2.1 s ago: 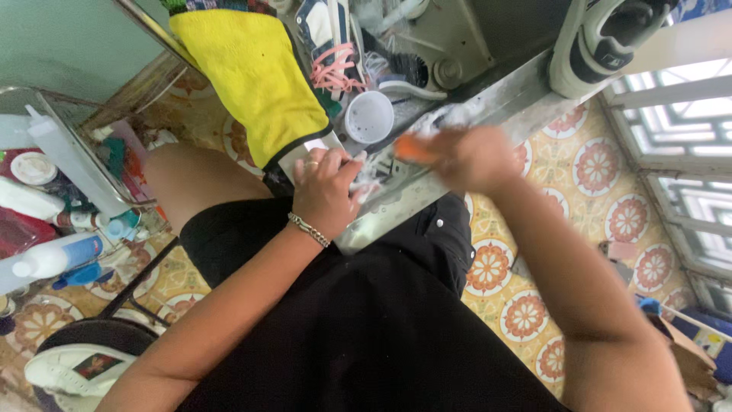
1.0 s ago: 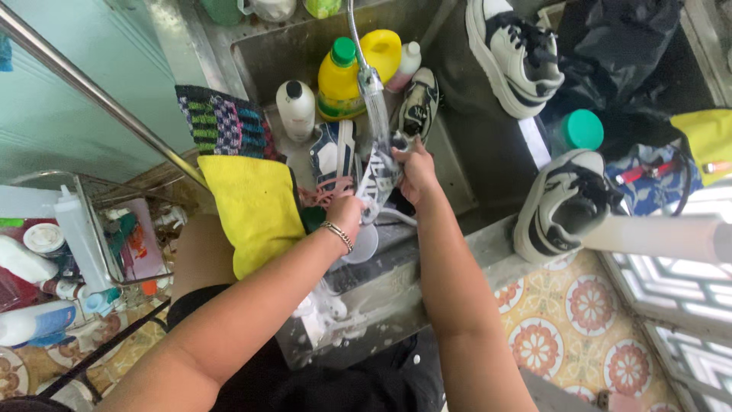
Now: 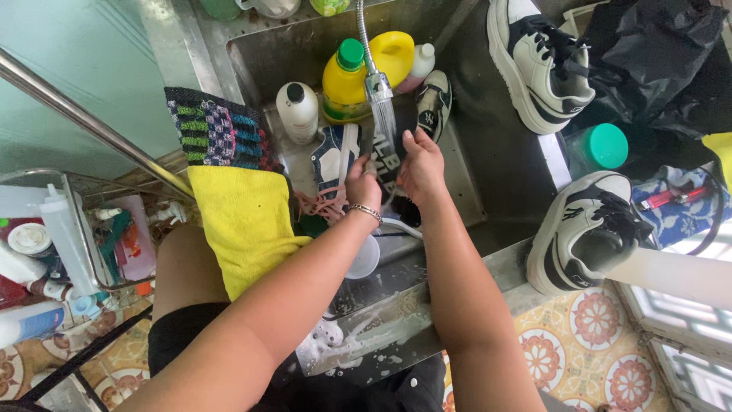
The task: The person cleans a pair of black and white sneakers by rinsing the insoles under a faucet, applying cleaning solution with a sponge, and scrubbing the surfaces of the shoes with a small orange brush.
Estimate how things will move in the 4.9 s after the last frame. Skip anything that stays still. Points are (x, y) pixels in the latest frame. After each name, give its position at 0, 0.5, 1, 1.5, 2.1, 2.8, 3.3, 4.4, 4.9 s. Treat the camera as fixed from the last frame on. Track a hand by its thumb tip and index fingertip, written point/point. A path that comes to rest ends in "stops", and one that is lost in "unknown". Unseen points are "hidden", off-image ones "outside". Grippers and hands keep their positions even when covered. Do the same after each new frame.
black MLB insole with green underside: (388, 158) (413, 132) (384, 160) (384, 170) (415, 126) (394, 159) (386, 156) (391, 160) (424, 124)
left hand: (372, 164)/(373, 153) (386, 167)/(383, 153) (394, 172)/(392, 196) (390, 188)/(394, 196) (401, 130)/(399, 142) (377, 153)/(389, 164) (402, 174)/(389, 202) (358, 151)/(371, 158) (367, 147)/(391, 142)
right hand: (407, 131)/(399, 125) (431, 127)/(431, 115) (403, 134)/(390, 141) (393, 135)/(384, 152) (435, 117)/(429, 113) (406, 130)/(404, 136) (400, 118)/(374, 142) (408, 119)/(393, 131) (470, 102)/(432, 89)

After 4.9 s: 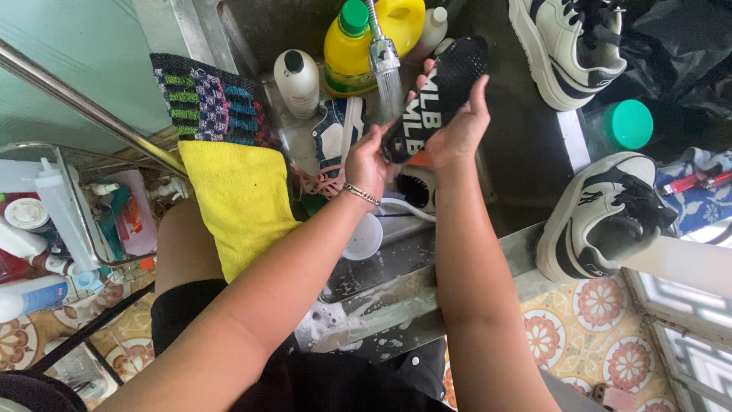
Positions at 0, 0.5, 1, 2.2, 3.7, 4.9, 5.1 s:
black MLB insole with green underside: (435, 100) (448, 99) (419, 139) (285, 294) (328, 324) (346, 313) (340, 321)
small orange brush: (419, 158) (419, 158) hidden (406, 149) (351, 324) (338, 317) (341, 311)
left hand: (373, 123)/(398, 119) (394, 134)/(408, 123) (389, 195)/(387, 177) (270, 327)/(280, 294) (326, 332)/(341, 277) (332, 334)/(352, 263) (332, 336)/(353, 265)
right hand: (486, 76)/(445, 61) (505, 76)/(457, 52) (454, 107)/(420, 80) (391, 154)/(399, 141) (353, 325)/(357, 299) (350, 313)/(355, 301) (347, 315)/(352, 303)

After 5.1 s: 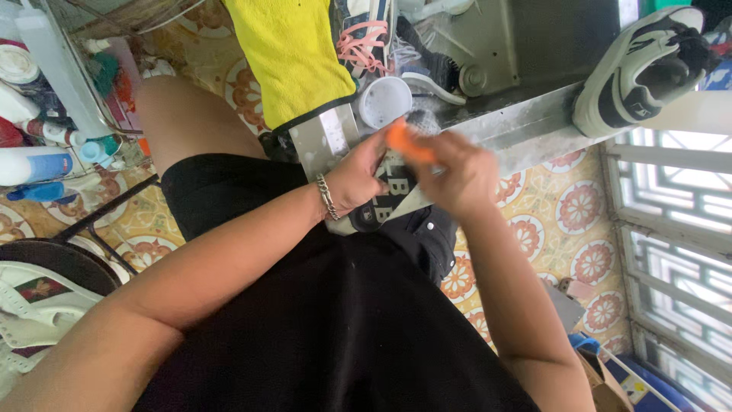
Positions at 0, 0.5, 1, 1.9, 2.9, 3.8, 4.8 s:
black MLB insole with green underside: (393, 177) (397, 178) (397, 174) (405, 162) (409, 142) (407, 147) (402, 153)
small orange brush: (412, 145) (429, 135) (440, 131) (439, 144) (402, 172) (391, 181) (431, 168)
left hand: (387, 192)/(408, 120) (387, 192)/(408, 116) (387, 192)/(410, 122) (395, 192)/(402, 107) (393, 193)/(400, 132) (389, 198)/(397, 133) (385, 199)/(395, 127)
right hand: (411, 159)/(419, 143) (419, 147)/(427, 133) (423, 144)/(430, 121) (430, 152)/(438, 130) (409, 184)/(409, 165) (410, 187)/(410, 172) (428, 185)/(427, 166)

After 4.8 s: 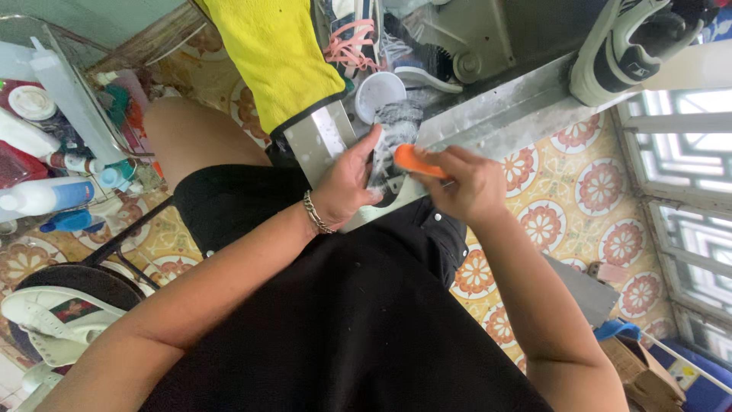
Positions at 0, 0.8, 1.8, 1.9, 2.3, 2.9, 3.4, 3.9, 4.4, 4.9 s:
small orange brush: (420, 162) (425, 158) (395, 185) (417, 161) (409, 166) (403, 171) (422, 148) (408, 170) (390, 200) (423, 147)
right hand: (420, 180)/(415, 161) (419, 171)/(422, 157) (419, 187)/(402, 171) (420, 168)/(416, 150) (420, 177)/(406, 163) (418, 181)/(404, 166) (415, 169)/(407, 153) (414, 176)/(405, 160) (412, 198)/(392, 188) (418, 166)/(417, 153)

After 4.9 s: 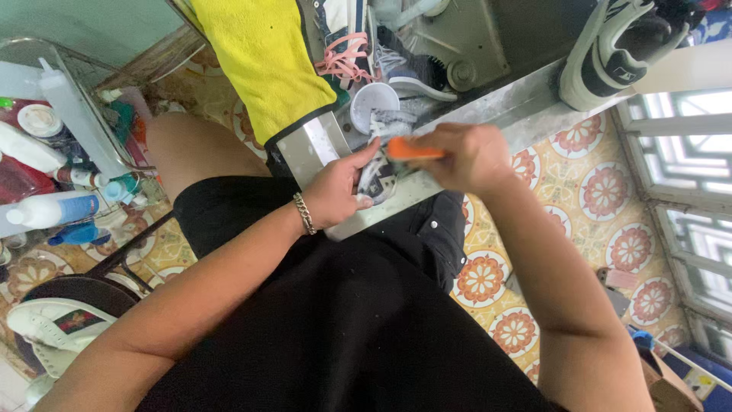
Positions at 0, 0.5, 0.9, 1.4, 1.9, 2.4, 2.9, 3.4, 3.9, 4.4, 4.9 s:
black MLB insole with green underside: (382, 158) (391, 128) (412, 34) outside outside (410, 2) (404, 5) outside outside outside outside
small orange brush: (416, 150) (450, 52) (434, 57) (418, 62) stops
left hand: (372, 205)/(379, 140) (384, 166)/(389, 103) (405, 73)/(401, 36) (389, 44)/(385, 30) outside/(392, 26) (395, 7)/(405, 47) (398, 22)/(395, 45) outside/(423, 5) outside/(411, 30) outside/(406, 39) outside/(411, 7)
right hand: (412, 169)/(411, 156) (448, 62)/(459, 44) outside/(421, 1) outside outside outside outside outside outside outside outside

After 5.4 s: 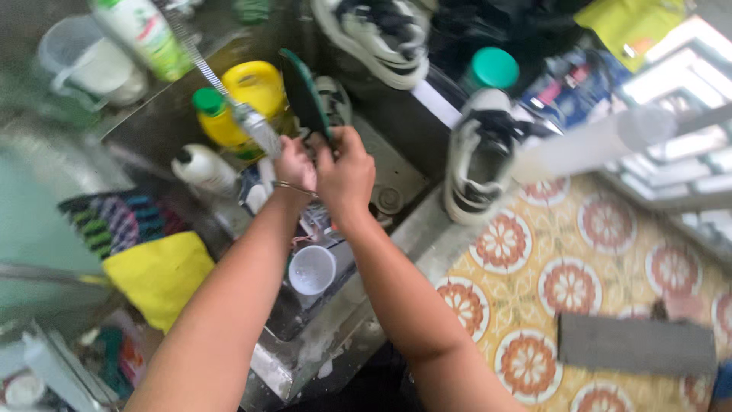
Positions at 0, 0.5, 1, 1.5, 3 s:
black MLB insole with green underside: (305, 97) (626, 339) hidden hidden hidden
left hand: (301, 142)/(304, 142) (258, 113)/(263, 121) (258, 122)/(270, 136) (253, 108)/(259, 110) (290, 204)/(290, 209)
right hand: (313, 137)/(324, 138) (607, 340)/(631, 340) (478, 217)/(486, 210) (477, 277)/(483, 269) (294, 234)/(281, 222)

